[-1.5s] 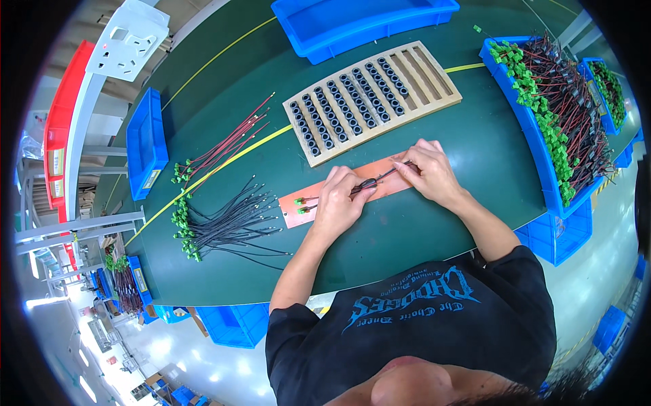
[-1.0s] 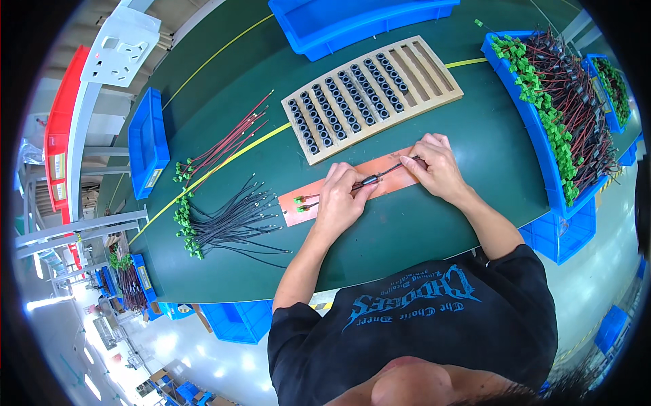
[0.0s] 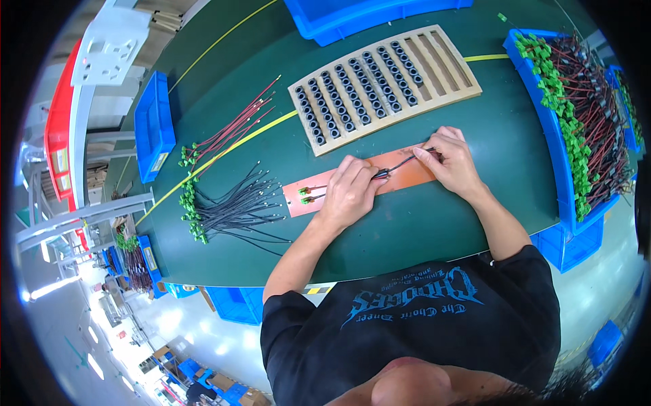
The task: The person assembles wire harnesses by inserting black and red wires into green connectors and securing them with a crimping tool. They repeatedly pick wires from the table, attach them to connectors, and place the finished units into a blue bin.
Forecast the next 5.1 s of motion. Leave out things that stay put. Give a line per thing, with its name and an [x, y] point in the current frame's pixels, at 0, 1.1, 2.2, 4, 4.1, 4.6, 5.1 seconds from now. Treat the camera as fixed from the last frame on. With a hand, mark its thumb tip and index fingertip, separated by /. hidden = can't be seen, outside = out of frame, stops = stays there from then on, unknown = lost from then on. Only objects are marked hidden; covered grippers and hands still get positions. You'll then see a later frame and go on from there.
wire harness with ferrite core: [381, 174] [407, 156] [383, 172] [363, 175] [379, 185] [382, 192] [392, 204]
left hand: [382, 178]/[377, 171] [413, 165]/[408, 155] [333, 200]/[324, 187] [355, 201]/[363, 195] [373, 205]/[379, 199] [389, 196]/[394, 179] [394, 208]/[398, 196]
right hand: [418, 152]/[428, 155] [419, 153]/[426, 155] [427, 156]/[435, 154] [382, 133]/[371, 117] [376, 143]/[366, 148] [381, 151]/[372, 162] [400, 172]/[390, 185]

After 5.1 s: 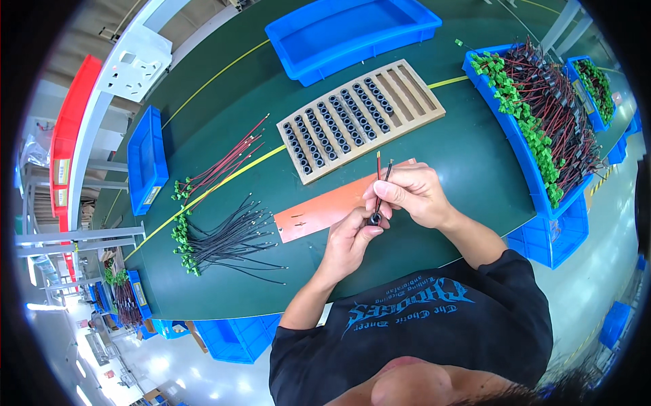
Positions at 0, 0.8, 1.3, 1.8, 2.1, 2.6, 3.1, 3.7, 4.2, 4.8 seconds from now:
wire harness with ferrite core: [374, 217] [375, 215] [379, 215] [376, 215] [380, 218] [377, 215] [519, 188] [555, 83] hidden hidden
left hand: [377, 223]/[380, 213] [378, 223]/[381, 211] [378, 219]/[386, 212] [378, 220]/[386, 213] [382, 224]/[387, 216] [377, 221]/[386, 212] [388, 241]/[384, 218] [389, 234]/[389, 222] stops
right hand: [378, 185]/[370, 199] [380, 161]/[364, 164] [387, 154]/[377, 172] [385, 150]/[375, 160] [377, 167]/[365, 170] [384, 163]/[373, 172] [543, 144]/[527, 153] [555, 65]/[561, 76] [546, 69]/[547, 62] [605, 141]/[609, 133]

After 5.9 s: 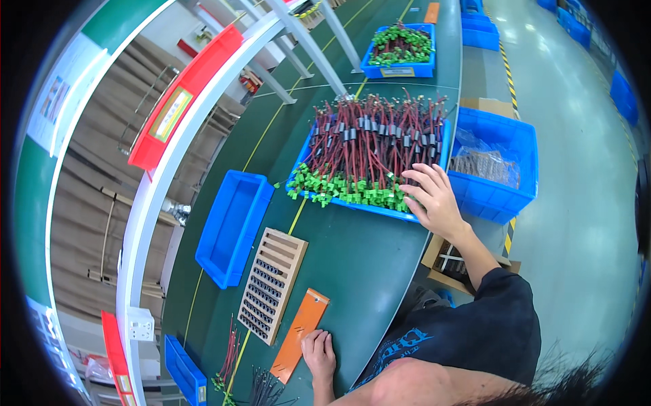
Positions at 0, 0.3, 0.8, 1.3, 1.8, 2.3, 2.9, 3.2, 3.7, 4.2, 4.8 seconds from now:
blue bin heaped with wire harnesses: [372, 154] [372, 154] [372, 154] [372, 154] [372, 154] [373, 155] [390, 150] [405, 126] [405, 116] [390, 162] [389, 149]
labelled blue bin of wires: [401, 50] [401, 50] [401, 50] [401, 50] [401, 50] [401, 50] [401, 50] [401, 50] [401, 50] [401, 50] [414, 53]
left hand: [329, 336]/[326, 334] [330, 336]/[327, 334] [333, 338]/[329, 335] [334, 338]/[329, 334] [334, 339]/[331, 335] [335, 256]/[336, 245] [345, 193]/[347, 190] [362, 160]/[365, 158] [357, 146]/[361, 148] [327, 190]/[332, 189] [338, 181]/[341, 183]
right hand: [406, 199]/[403, 190] [368, 175]/[351, 172] [360, 163]/[348, 152] [384, 161]/[367, 156] [442, 167]/[459, 148] [444, 154]/[440, 161] [469, 149]/[466, 154] [479, 125]/[474, 130] [474, 112]/[477, 128] [437, 60]/[434, 70] [413, 67]/[407, 71]

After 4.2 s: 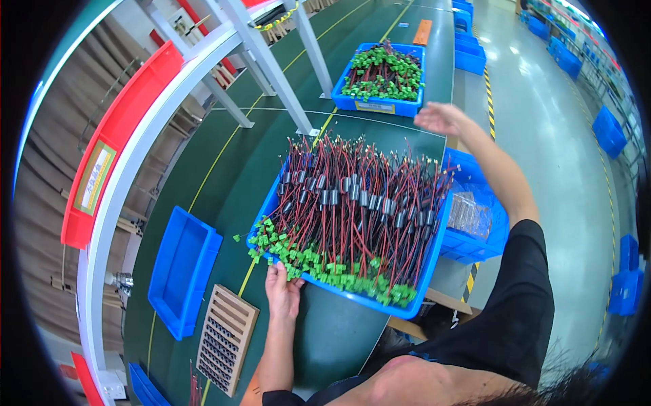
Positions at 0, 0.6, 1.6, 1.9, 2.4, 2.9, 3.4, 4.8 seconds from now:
blue bin heaped with wire harnesses: [352, 221] [353, 214] [360, 216] [365, 213] [379, 183] [389, 126] [394, 109] [392, 91]
labelled blue bin of wires: [382, 77] [394, 86] [406, 63] [416, 56] stops
left hand: [279, 263]/[285, 259] [291, 255]/[295, 254] [282, 259]/[289, 252] [284, 255]/[291, 249] [301, 219]/[309, 211] [326, 154]/[334, 153] [343, 134]/[349, 135] [364, 284]/[360, 283]
right hand: [424, 101]/[418, 111] [391, 99]/[383, 103] [453, 82]/[447, 80] [476, 85]/[469, 87] [443, 258]/[456, 226] [457, 176]/[458, 151] [462, 149]/[465, 126] [452, 120]/[452, 111]

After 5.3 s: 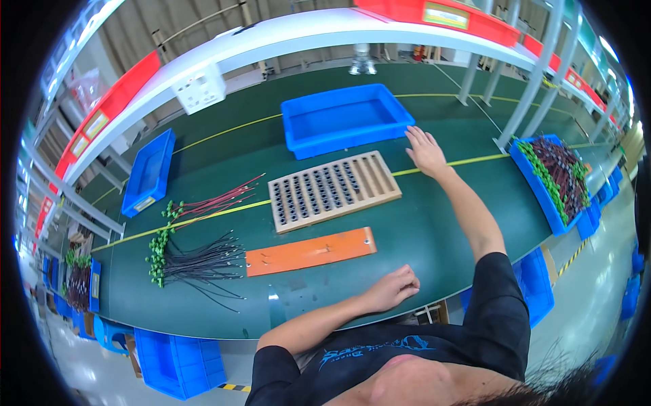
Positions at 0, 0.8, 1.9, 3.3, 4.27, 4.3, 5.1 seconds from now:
large empty blue bin: [346, 120] [487, 189] [467, 187] stops
red and black wire pair with green connectors: hidden hidden hidden [200, 232] [143, 180] [162, 176] [284, 259]
left hand: [417, 292]/[417, 289] [398, 299]/[398, 296] [255, 258]/[254, 255] [197, 249]/[197, 244] [143, 185]/[143, 177] [160, 190]/[159, 183] [318, 250]/[318, 248]
right hand: [414, 149]/[412, 132] [471, 229]/[476, 209] [391, 209]/[390, 200] [382, 193]/[381, 184] [382, 194]/[381, 185] [378, 195]/[377, 186] [359, 202]/[352, 199]

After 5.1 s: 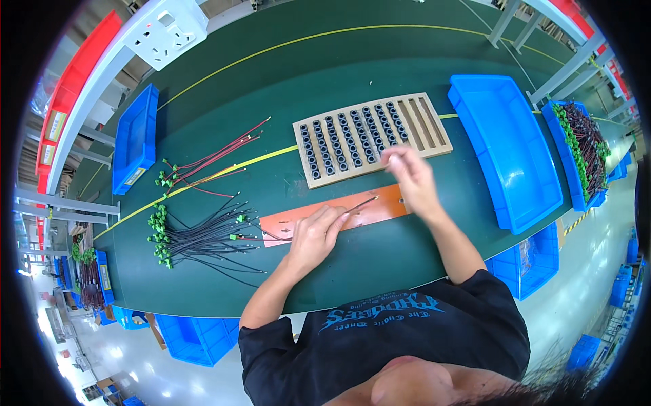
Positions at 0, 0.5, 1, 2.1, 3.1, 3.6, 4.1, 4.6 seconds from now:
red and black wire pair with green connectors: [305, 229] [304, 233] [307, 232] [311, 231] [379, 208] [366, 211] [359, 208] [360, 206]
black ferrite core: [393, 160] [410, 143] [384, 185] [359, 212] [352, 220] [335, 223] [327, 219] [328, 221]
left hand: [346, 217]/[345, 213] [346, 214]/[348, 208] [348, 215]/[350, 210] [353, 222]/[355, 214] [327, 238]/[326, 223] [277, 232]/[277, 220] [278, 227]/[275, 214] [284, 245]/[279, 231]
right hand: [394, 160]/[384, 153] [410, 149]/[411, 139] [390, 188]/[384, 176] [367, 211]/[362, 183] [362, 213]/[344, 214] [345, 214]/[327, 217] [338, 210]/[322, 213] [336, 212]/[322, 215]

